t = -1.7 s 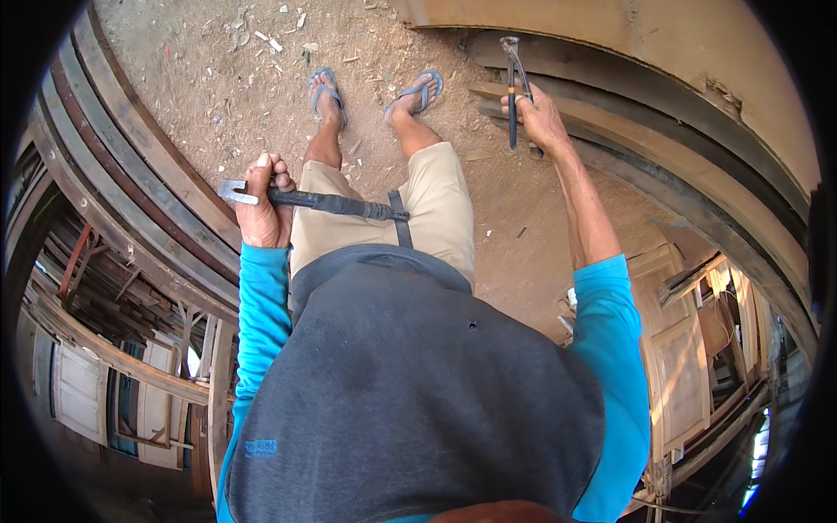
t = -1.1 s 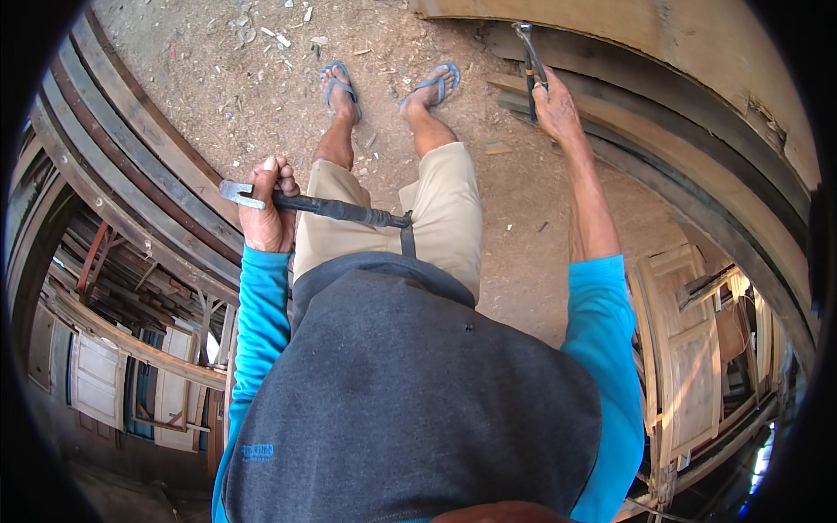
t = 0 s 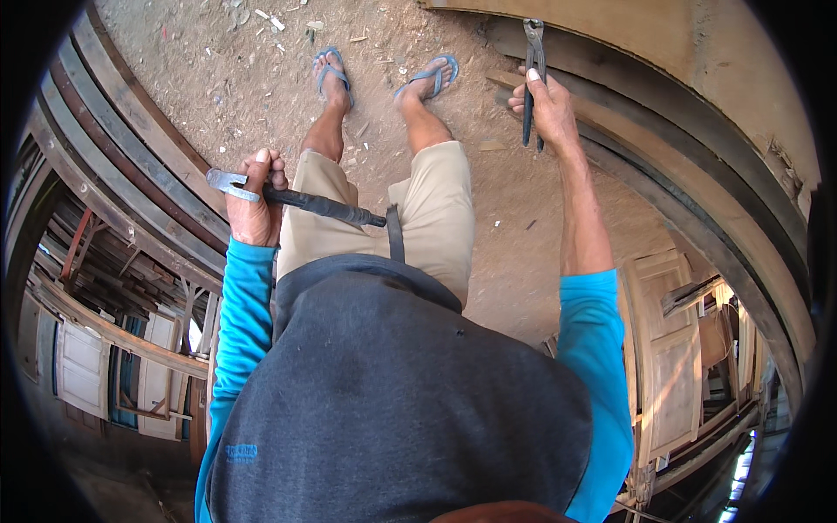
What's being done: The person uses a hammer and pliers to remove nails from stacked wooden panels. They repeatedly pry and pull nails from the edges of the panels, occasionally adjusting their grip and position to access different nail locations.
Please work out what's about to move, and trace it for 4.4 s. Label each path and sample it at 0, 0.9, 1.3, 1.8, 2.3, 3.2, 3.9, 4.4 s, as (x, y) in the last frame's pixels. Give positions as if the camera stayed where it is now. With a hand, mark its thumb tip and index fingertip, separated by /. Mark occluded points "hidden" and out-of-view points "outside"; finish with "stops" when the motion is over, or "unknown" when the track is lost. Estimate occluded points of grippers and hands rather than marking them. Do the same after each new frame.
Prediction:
claw hammer with black wrapped handle: (290, 199) (287, 203) (290, 207) (284, 209) (278, 210) (280, 210) (279, 211) (281, 184)
metal pincer pliers: (535, 81) (535, 84) (540, 81) (573, 82) (548, 90) (539, 83) (619, 125) (369, 201)
left hand: (261, 152)/(270, 154) (260, 162)/(266, 163) (264, 166)/(271, 166) (261, 168)/(271, 168) (256, 168)/(262, 169) (263, 171)/(272, 170) (269, 167)/(281, 162) (308, 150)/(318, 150)
right hand: (534, 72)/(521, 80) (533, 73)/(521, 85) (533, 65)/(528, 89) (562, 63)/(562, 90) (547, 68)/(533, 79) (539, 59)/(526, 67) (601, 110)/(618, 134) (372, 236)/(383, 229)

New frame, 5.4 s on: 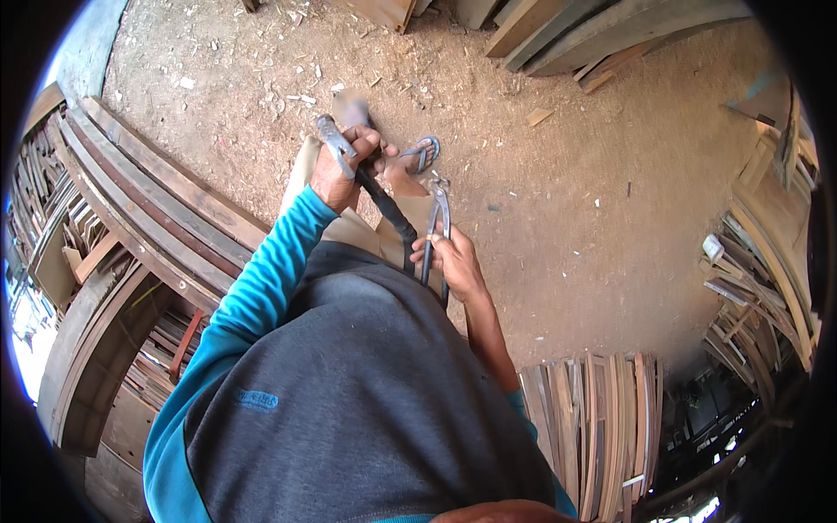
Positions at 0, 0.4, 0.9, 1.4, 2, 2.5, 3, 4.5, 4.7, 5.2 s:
claw hammer with black wrapped handle: (366, 180) (358, 150) (343, 63) (332, 63) (316, 86) (316, 89) (321, 90) (321, 94) (320, 93) (327, 92)
metal pincer pliers: (438, 235) (465, 179) (429, 39) (431, 41) (427, 42) (427, 37) (431, 34) (426, 44) stops
left hand: (373, 135)/(379, 143) (362, 109)/(361, 113) (336, 27)/(340, 30) (302, 29)/(309, 30) (289, 58)/(296, 58) (289, 65)/(296, 67) (292, 63)/(298, 66) (289, 68)/(296, 68) (289, 69)/(296, 68) (290, 60)/(294, 62)
right hand: (435, 236)/(426, 227) (462, 183)/(456, 174) (430, 47)/(431, 40) (433, 51)/(432, 48) (430, 50)/(430, 43) (436, 48)/(433, 40) (436, 42)/(433, 38) (427, 49)/(428, 46) stops

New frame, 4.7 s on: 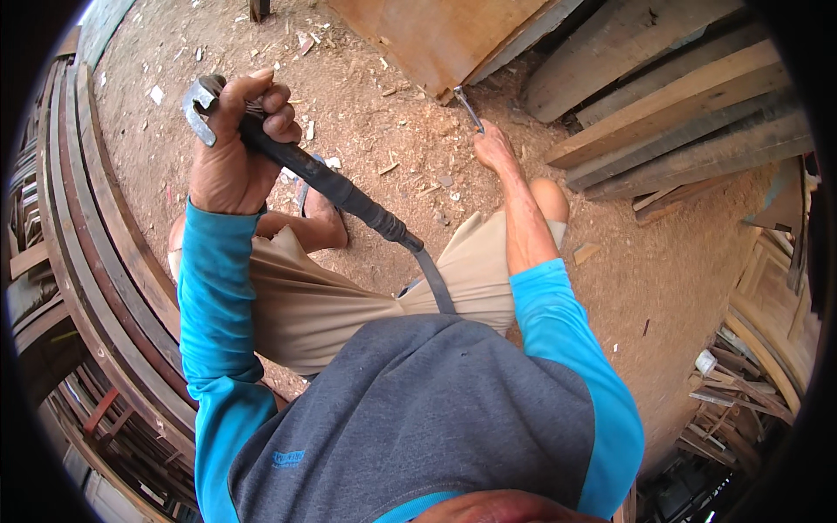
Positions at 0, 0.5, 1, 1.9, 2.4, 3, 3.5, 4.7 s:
claw hammer with black wrapped handle: (301, 162) (317, 163) (343, 157) (345, 142) (356, 127) (352, 123) (369, 119) (55, 152)
metal pincer pliers: (475, 120) (468, 127) (479, 131) (577, 52) (629, 36) (613, 20) (595, 25) hidden
left hand: (249, 78)/(268, 85) (262, 64)/(270, 74) (286, 49)/(298, 54) (330, 31)/(327, 44) (329, 17)/(328, 31) (322, 14)/(322, 28) (355, 5)/(351, 25) unknown
right hand: (477, 134)/(479, 128) (471, 133)/(470, 133) (482, 135)/(478, 137) (574, 63)/(578, 75) (615, 36)/(605, 36) (607, 5)/(592, 5) (597, 10)/(585, 11) unknown

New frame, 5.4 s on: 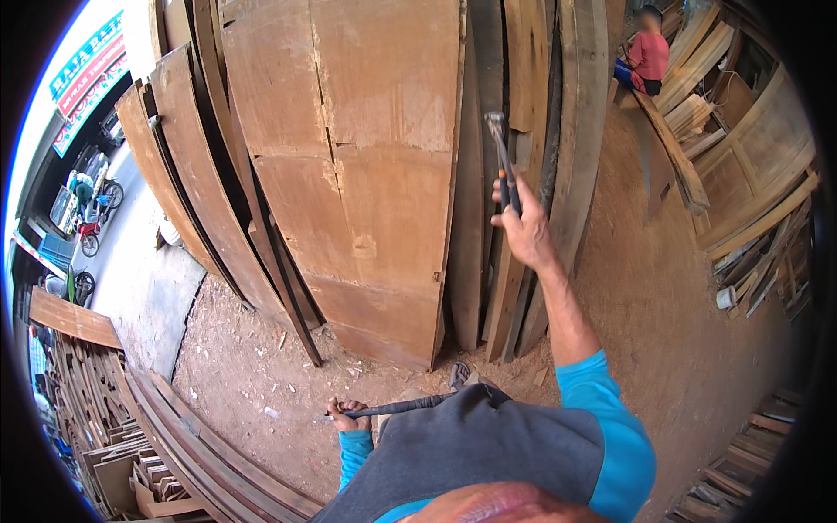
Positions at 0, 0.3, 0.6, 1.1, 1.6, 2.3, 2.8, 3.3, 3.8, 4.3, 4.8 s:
claw hammer with black wrapped handle: (379, 409) (389, 401) (378, 393) (369, 387) (371, 383) (372, 377) (376, 365) (357, 379) (370, 395) (365, 400) (386, 398)
metal pincer pliers: (505, 167) (521, 81) (515, 76) (519, 74) (534, 67) (525, 49) (522, 63) (532, 110) (506, 109) (494, 115) (509, 66)
left hand: (326, 399)/(335, 402) (328, 398)/(336, 399) (317, 393)/(326, 391) (314, 378)/(322, 379) (315, 370)/(324, 373) (319, 363)/(328, 367) (324, 348)/(331, 349) (304, 371)/(314, 369) (319, 392)/(326, 393) (314, 398)/(322, 398) (328, 401)/(335, 398)
right hand: (510, 209)/(510, 168) (536, 127)/(529, 81) (540, 118)/(530, 76) (556, 112)/(542, 81) (573, 99)/(558, 69) (574, 62)/(566, 59) (559, 82)/(559, 75) (531, 124)/(534, 95) (508, 120)/(505, 86) (491, 124)/(493, 94) (525, 92)/(506, 55)

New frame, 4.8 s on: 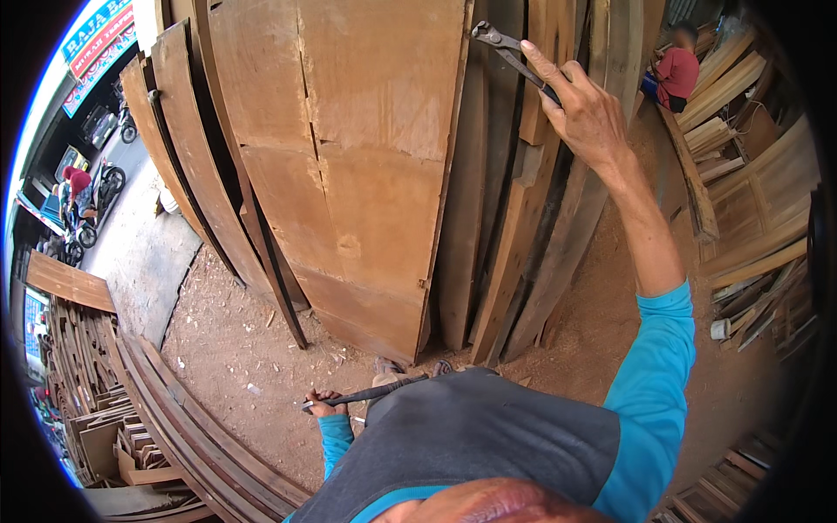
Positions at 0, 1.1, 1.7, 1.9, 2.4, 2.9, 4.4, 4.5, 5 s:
claw hammer with black wrapped handle: (361, 395) (364, 388) (368, 388) (367, 389) (367, 387) (366, 391) (181, 378) (169, 360) (150, 298)
metal pincer pliers: (526, 63) (527, 61) (519, 73) (517, 83) (518, 60) (519, 78) (188, 369) (175, 351) (148, 292)
bunch of pulled nails: hidden hidden hidden hidden hidden hidden (189, 395) (182, 388) (156, 375)
left hand: (302, 391)/(310, 390) (306, 379)/(313, 381) (309, 381)/(317, 382) (309, 383)/(316, 384) (308, 386)/(316, 386) (316, 383)/(321, 386) (181, 402)/(185, 391) (175, 389)/(176, 382) (151, 375)/(152, 372)
right hand: (542, 96)/(524, 48) (558, 99)/(527, 55) (548, 96)/(512, 62) (546, 111)/(510, 75) (554, 87)/(515, 50) (539, 111)/(523, 64) (190, 384)/(191, 375) (176, 366)/(177, 357) (149, 302)/(152, 293)

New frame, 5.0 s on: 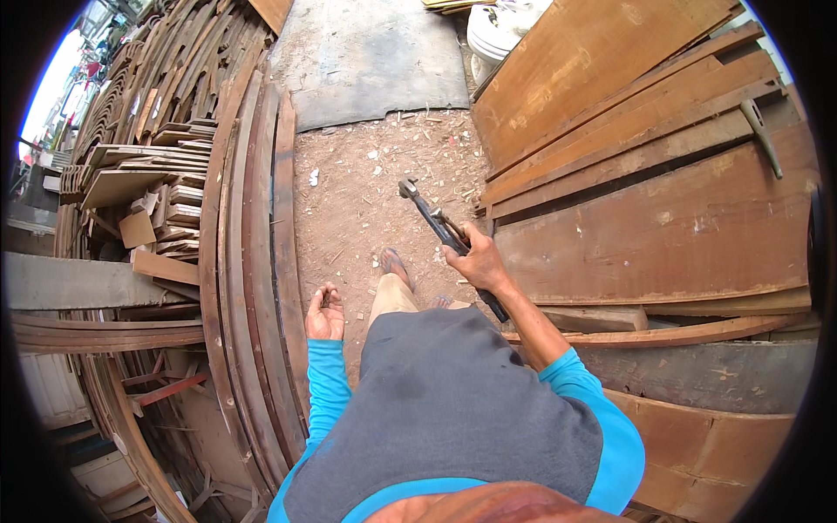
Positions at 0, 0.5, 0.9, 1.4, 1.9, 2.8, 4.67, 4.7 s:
claw hammer with black wrapped handle: (451, 243) (493, 229) (494, 175) (492, 117) hidden hidden (391, 507) (400, 512)
metal pincer pliers: (456, 231) (479, 173) (490, 144) (499, 120) hidden hidden hidden hidden
screwdriver with black and yellow handle: hidden hidden hidden (493, 15) (493, 15) (484, 18) (431, 504) (432, 510)
bunch of pulled nails: (326, 299) (335, 119) (401, 38) hidden hidden hidden hidden hidden
left hand: (316, 290)/(320, 286) (322, 110)/(342, 110) (394, 32)/(408, 37) (473, 32)/(474, 35) (498, 52)/(495, 54) (484, 21)/(480, 22) (418, 485)/(446, 493) (419, 491)/(447, 499)
right hand: (447, 251)/(463, 242) (485, 236)/(497, 242) (475, 210)/(483, 222) (483, 119)/(492, 130) (441, 91)/(444, 104) (379, 142)/(373, 157) (404, 493)/(412, 520) (409, 498)/(416, 522)

